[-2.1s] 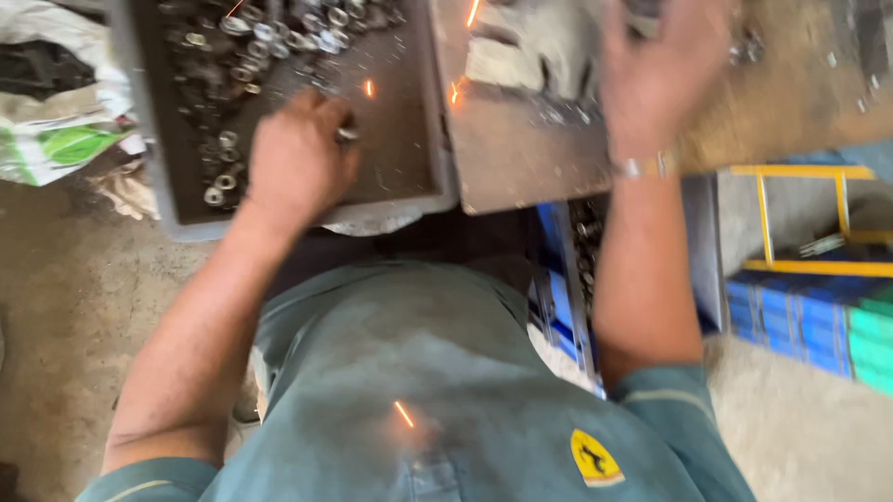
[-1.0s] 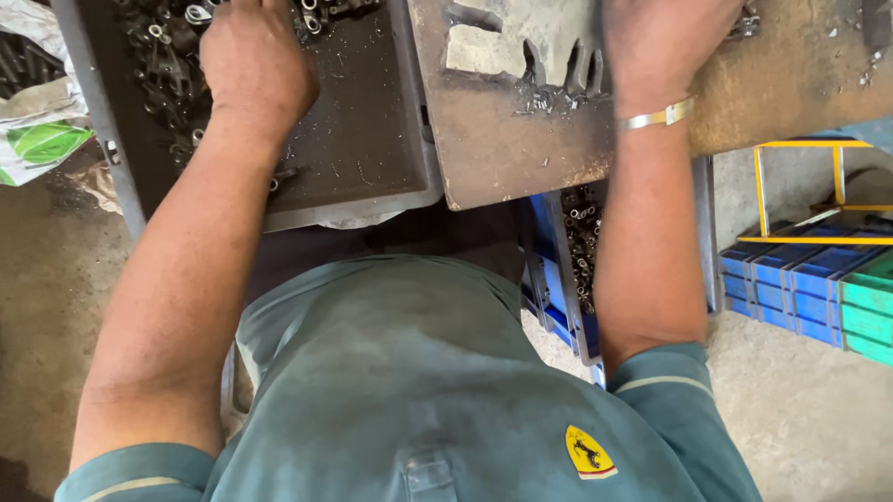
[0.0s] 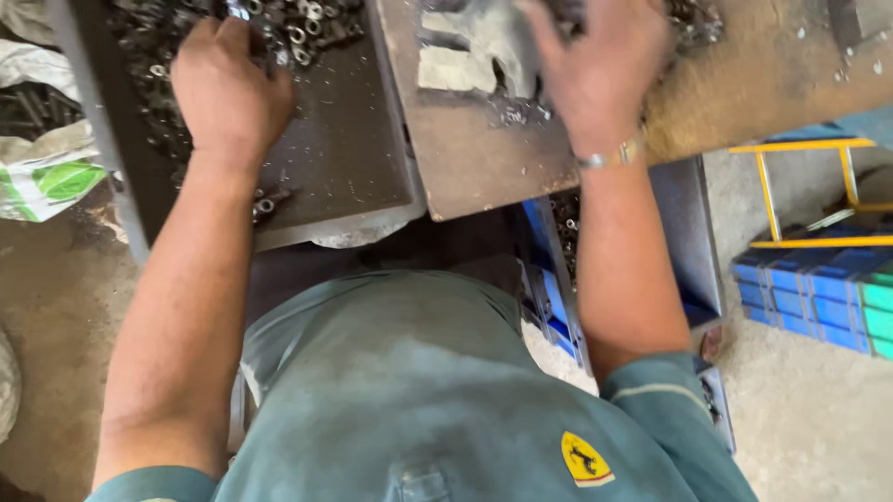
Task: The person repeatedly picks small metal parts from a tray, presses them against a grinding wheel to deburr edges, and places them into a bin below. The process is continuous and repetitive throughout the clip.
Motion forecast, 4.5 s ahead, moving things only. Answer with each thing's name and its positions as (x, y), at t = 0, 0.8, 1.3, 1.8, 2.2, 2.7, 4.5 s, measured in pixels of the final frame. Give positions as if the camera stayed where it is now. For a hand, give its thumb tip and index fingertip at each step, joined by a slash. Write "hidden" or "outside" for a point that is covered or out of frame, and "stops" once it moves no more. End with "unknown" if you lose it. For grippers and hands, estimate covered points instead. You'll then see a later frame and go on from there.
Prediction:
small metal rocker arm: hidden hidden hidden hidden (350, 116) (370, 127) hidden
left hand: (267, 66)/(255, 48) (326, 98)/(305, 77) (311, 117)/(276, 87) (278, 111)/(260, 106) (320, 128)/(322, 129) (399, 138)/(391, 116) (290, 44)/(286, 27)

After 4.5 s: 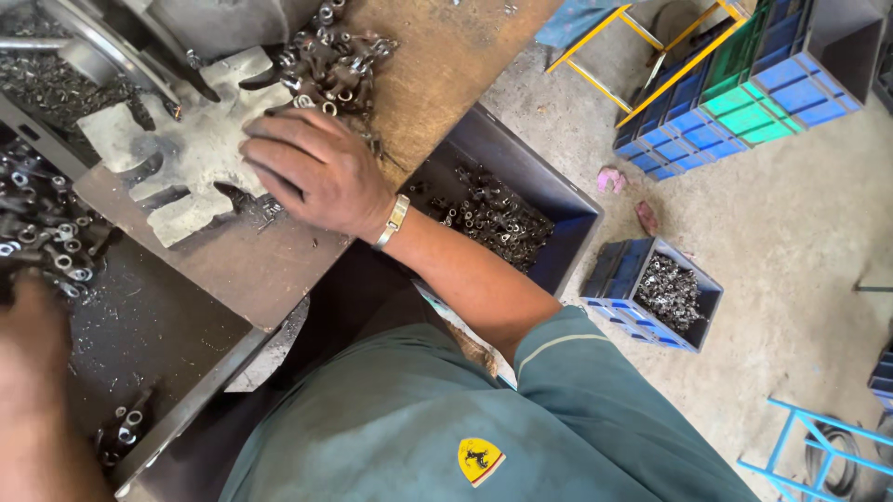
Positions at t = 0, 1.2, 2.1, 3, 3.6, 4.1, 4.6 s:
left hand: (39, 277)/(28, 265) (179, 296)/(159, 286) (69, 173)/(28, 150) (205, 290)/(189, 270) (12, 389)/outside (2, 384)/(3, 377) (153, 291)/(162, 291)
right hand: (242, 169)/(240, 143) (219, 93)/(274, 70) (270, 172)/(285, 153) (250, 278)/(235, 230) (228, 113)/(252, 83) (220, 88)/(264, 64) (260, 223)/(256, 186)

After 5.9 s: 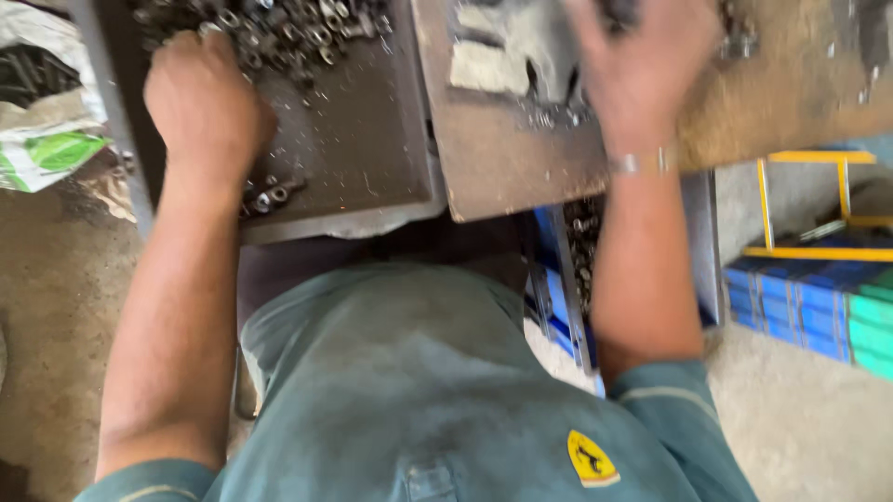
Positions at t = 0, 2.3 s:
left hand: (250, 78)/(228, 64) (261, 77)/(242, 41)

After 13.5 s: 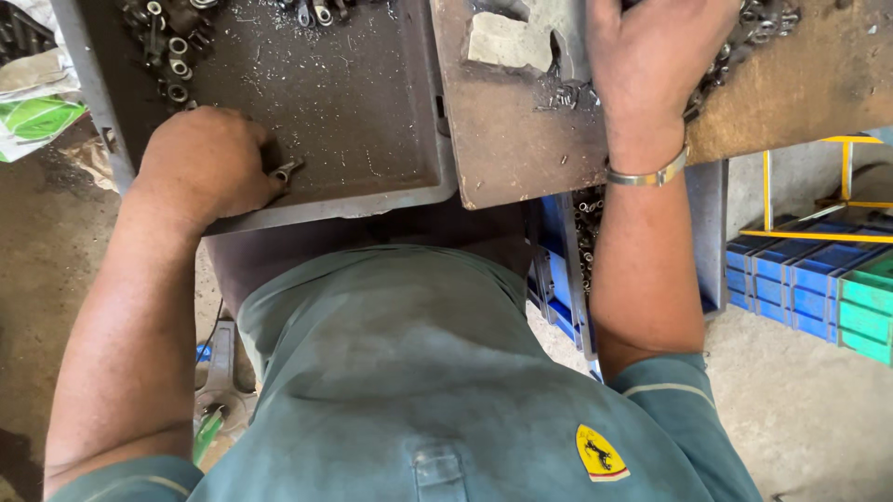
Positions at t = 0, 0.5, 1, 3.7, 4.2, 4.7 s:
small metal rocker arm: (285, 172) (296, 141) (311, 117) hidden hidden hidden
left hand: (274, 184)/(262, 155) (287, 158)/(295, 128) (298, 87)/(298, 86) (229, 142)/(217, 132) (204, 160)/(199, 156) (319, 133)/(325, 79)

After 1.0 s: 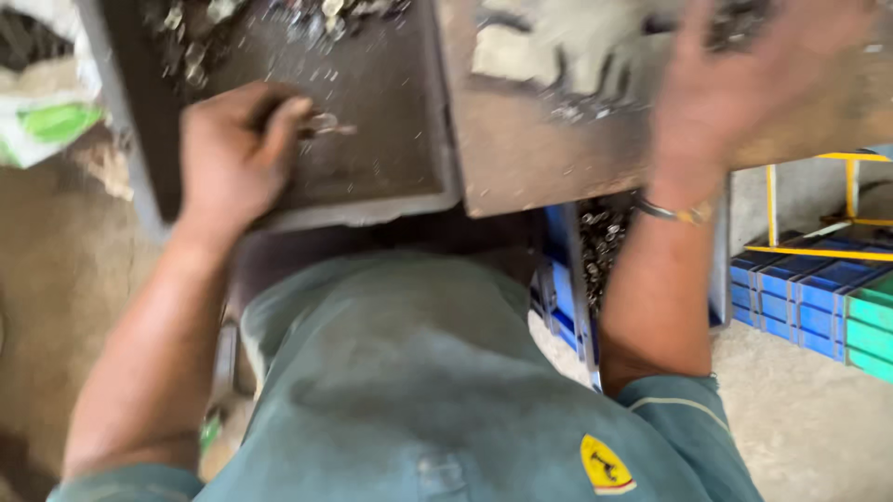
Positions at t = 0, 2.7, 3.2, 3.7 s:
left hand: (309, 96)/(309, 96) (239, 149)/(228, 139) (215, 166)/(209, 162) (328, 141)/(335, 89)

